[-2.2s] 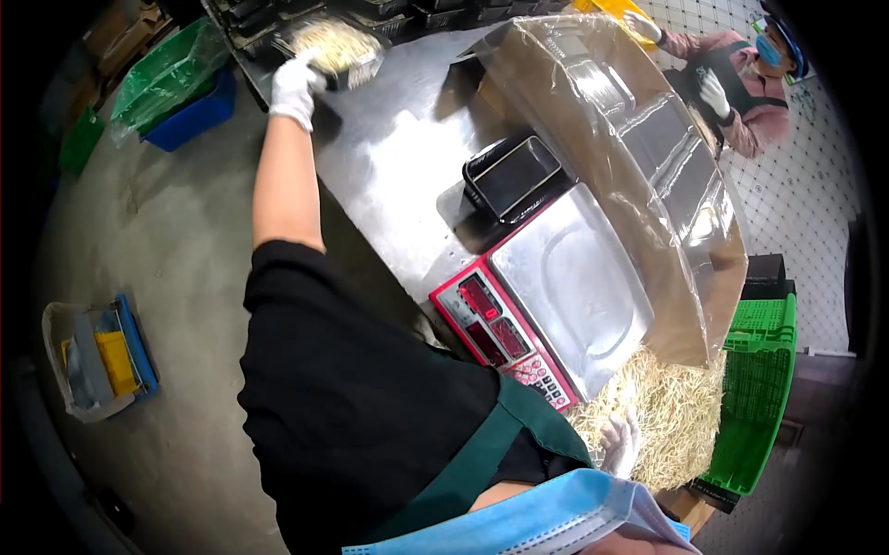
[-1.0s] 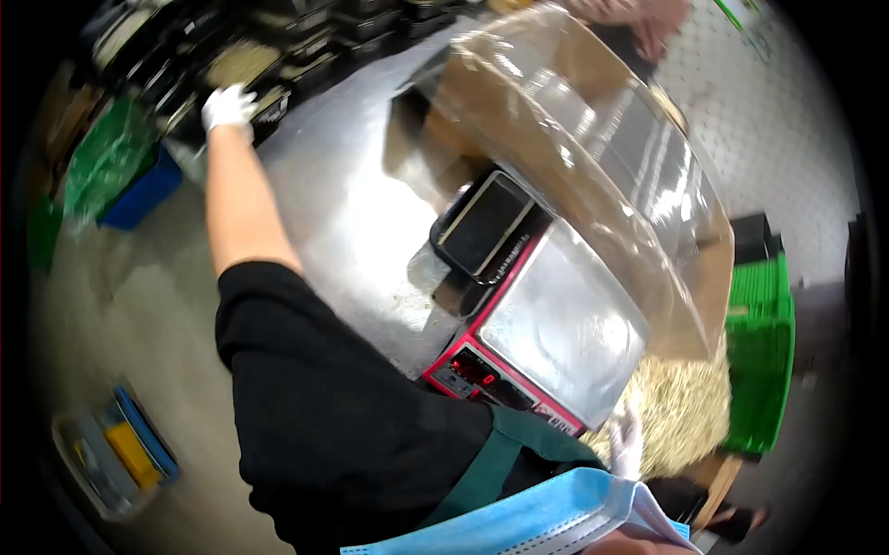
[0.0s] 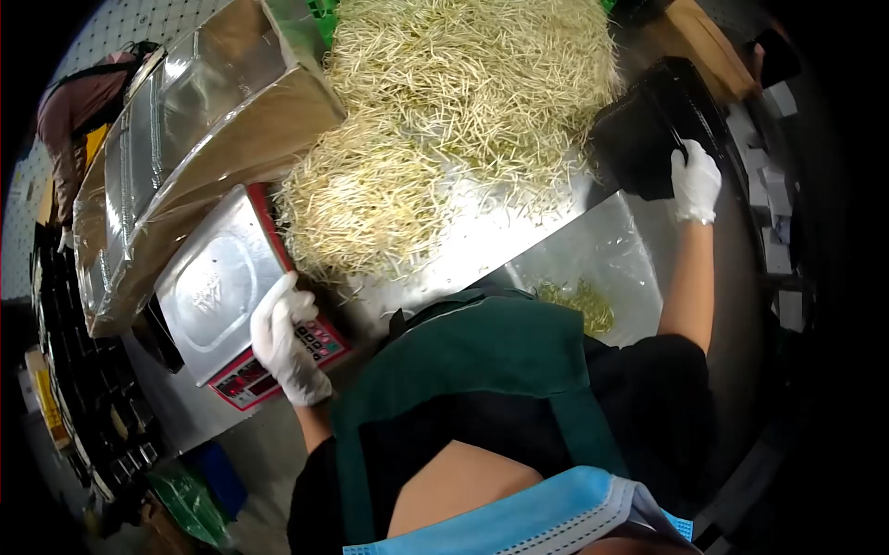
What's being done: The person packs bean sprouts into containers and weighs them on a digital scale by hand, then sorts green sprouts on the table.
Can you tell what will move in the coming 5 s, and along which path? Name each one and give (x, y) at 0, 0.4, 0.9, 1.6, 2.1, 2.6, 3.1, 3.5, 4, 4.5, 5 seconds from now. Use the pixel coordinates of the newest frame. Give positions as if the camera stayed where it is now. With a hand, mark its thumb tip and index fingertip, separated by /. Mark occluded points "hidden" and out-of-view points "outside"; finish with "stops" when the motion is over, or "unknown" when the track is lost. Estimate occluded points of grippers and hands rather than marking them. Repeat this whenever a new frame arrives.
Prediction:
black plastic tray: (653, 132) (439, 174) (221, 263) stops
left hand: (279, 301)/(285, 278) (370, 182)/(378, 166) (162, 332)/(157, 326) (393, 237)/(391, 220) (379, 244)/(380, 228) (370, 249)/(372, 238) (463, 153)/(448, 138) (513, 129)/(504, 123) (503, 169)/(502, 145) (485, 148)/(462, 116) (518, 194)/(506, 153)
right hand: (678, 149)/(682, 140) (498, 218)/(467, 190) (466, 156)/(456, 124) (554, 61)/(606, 86) (545, 90)/(593, 70) (564, 73)/(577, 67) (539, 117)/(559, 94) (531, 120)/(540, 100) (454, 94)/(512, 68) (517, 105)/(519, 92) (463, 87)/(506, 77)

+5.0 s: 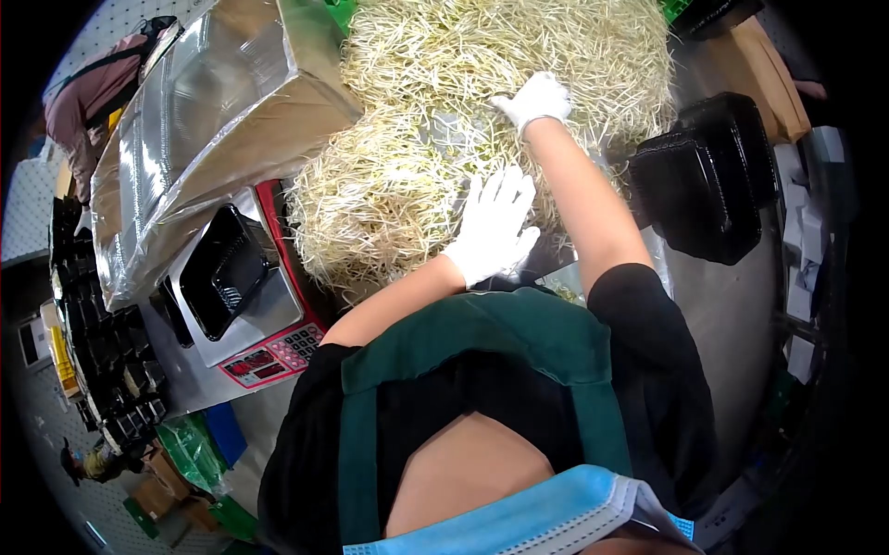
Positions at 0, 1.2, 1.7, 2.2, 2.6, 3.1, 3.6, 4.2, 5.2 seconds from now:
black plastic tray: (226, 269) (226, 269) (226, 269) (226, 269) (226, 269) (226, 269) (226, 269) (226, 269) (393, 211)
large bunch of bean sprouts: hidden (561, 152) (555, 142) (537, 118) (527, 174) (522, 191) (560, 156) (518, 194) (504, 198)
left hand: (534, 229)/(529, 182) (519, 165)/(518, 132) (513, 151)/(500, 109) (523, 84)/(541, 96) (510, 142)/(541, 143) (519, 245)/(526, 183) (503, 153)/(521, 116) (487, 228)/(489, 166) (321, 253)/(311, 187)
right hand: (493, 93)/(545, 85) (582, 173)/(586, 126) (586, 161)/(584, 119) (516, 110)/(540, 84) (520, 165)/(549, 127) (507, 243)/(515, 182) (586, 176)/(580, 119) (531, 195)/(557, 125) (514, 183)/(551, 90)

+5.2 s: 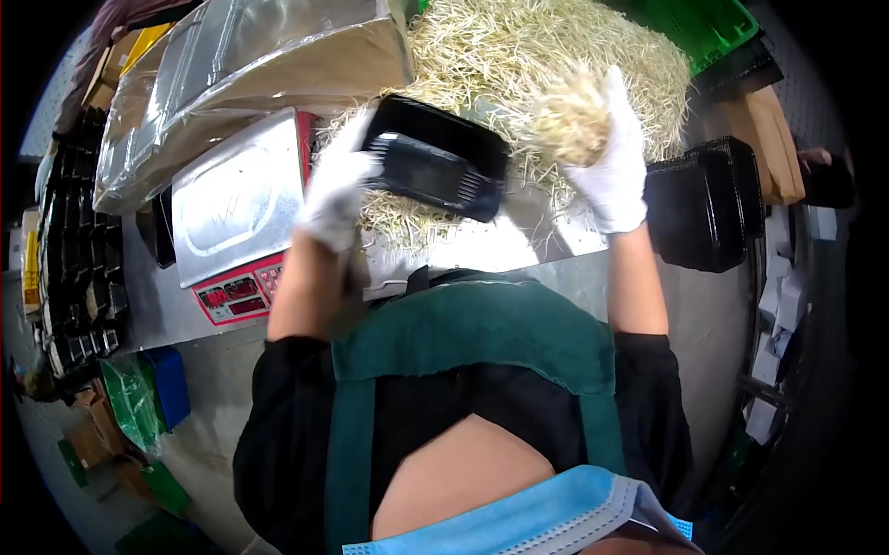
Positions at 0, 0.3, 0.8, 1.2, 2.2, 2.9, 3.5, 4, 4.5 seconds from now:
black plastic tray: (433, 157) (499, 161) (480, 157) (484, 166) (232, 192) stops
large bunch of bean sprouts: (572, 122) (483, 165) (455, 161) (477, 166) (227, 185) stops
left hand: (361, 169)/(368, 112) (455, 164)/(456, 114) (428, 181)/(425, 126) (419, 180)/(421, 130) (547, 256)/(564, 219) (513, 182)/(516, 136) (534, 188)/(526, 135) (543, 200)/(539, 150) (547, 138)/(529, 114)
right hand: (557, 145)/(605, 75) (483, 192)/(486, 109) (481, 190)/(464, 121) (530, 174)/(554, 102) (574, 185)/(616, 158) (564, 136)/(573, 119) (547, 108)/(563, 117) (525, 114)/(559, 111) (575, 163)/(579, 136)

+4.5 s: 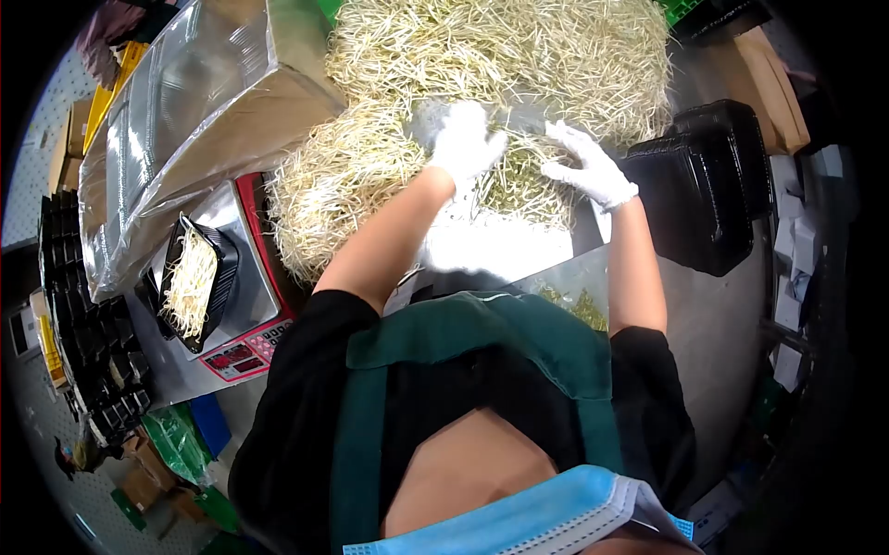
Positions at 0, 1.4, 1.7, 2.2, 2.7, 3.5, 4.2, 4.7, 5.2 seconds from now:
small heap of green sprout bits: (522, 183) (524, 182) (538, 185) (539, 175) (529, 178) (533, 178) (525, 174) (511, 192) (525, 175)
left hand: (503, 140)/(480, 114) (494, 241)/(503, 200) (526, 198)/(519, 155) (524, 201)/(529, 158) (505, 213)/(489, 163) (510, 211)/(509, 169) (521, 204)/(514, 155) (517, 152)/(502, 108) (505, 214)/(506, 162)
right hand: (539, 167)/(542, 128) (524, 119)/(534, 120) (527, 131)/(534, 116) (541, 209)/(545, 175) (550, 159)/(575, 131) (523, 230)/(531, 196) (519, 208)/(534, 165) (510, 141)/(511, 109) (520, 225)/(520, 188)

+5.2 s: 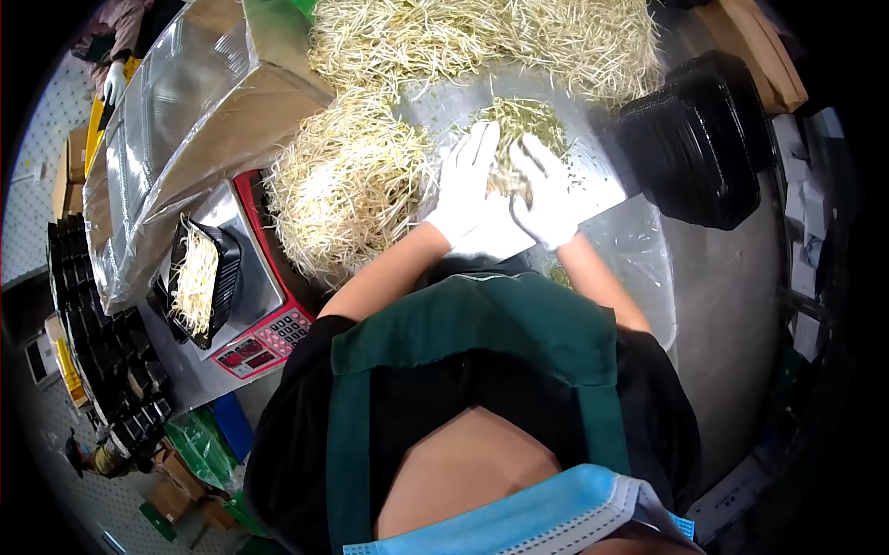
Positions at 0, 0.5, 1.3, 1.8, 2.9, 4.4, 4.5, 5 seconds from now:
small bunch of bean sprouts: hidden hidden (490, 178) (653, 110) (711, 154) stops
left hand: (500, 183)/(494, 130) (495, 206)/(475, 133) (493, 182)/(495, 162) (525, 251)/(520, 195) (465, 180)/(452, 124) (478, 201)/(481, 177) (481, 203)/(483, 177) (483, 186)/(489, 153)
right hand: (516, 193)/(512, 155) (511, 190)/(540, 136) (474, 211)/(480, 153) (645, 125)/(660, 75) (530, 134)/(523, 100) (520, 127)/(533, 103) (515, 123)/(523, 101) (532, 174)/(542, 129)

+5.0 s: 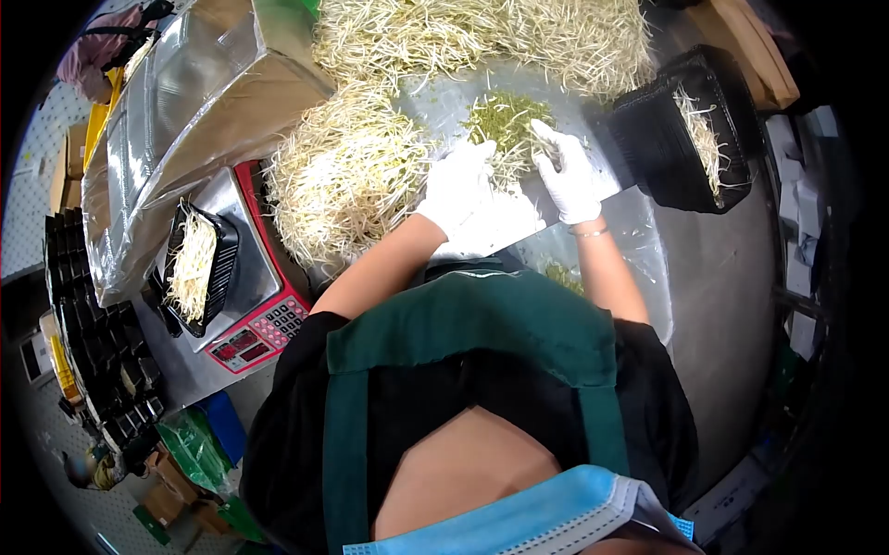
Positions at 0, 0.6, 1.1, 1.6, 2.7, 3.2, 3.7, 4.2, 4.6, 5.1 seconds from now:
left hand: (481, 175)/(487, 143) (475, 199)/(472, 155) (465, 206)/(464, 163) (482, 209)/(485, 185) (482, 194)/(485, 169) (475, 166)/(462, 121) (462, 182)/(469, 147) (462, 215)/(464, 193) (450, 216)/(451, 191) (511, 232)/(510, 200)
right hand: (529, 163)/(538, 120) (514, 201)/(523, 166) (510, 217)/(518, 162) (487, 203)/(484, 174) (509, 174)/(509, 152) (514, 194)/(524, 163) (493, 223)/(506, 177) (485, 232)/(490, 192) (524, 182)/(525, 171) (719, 150)/(740, 122)

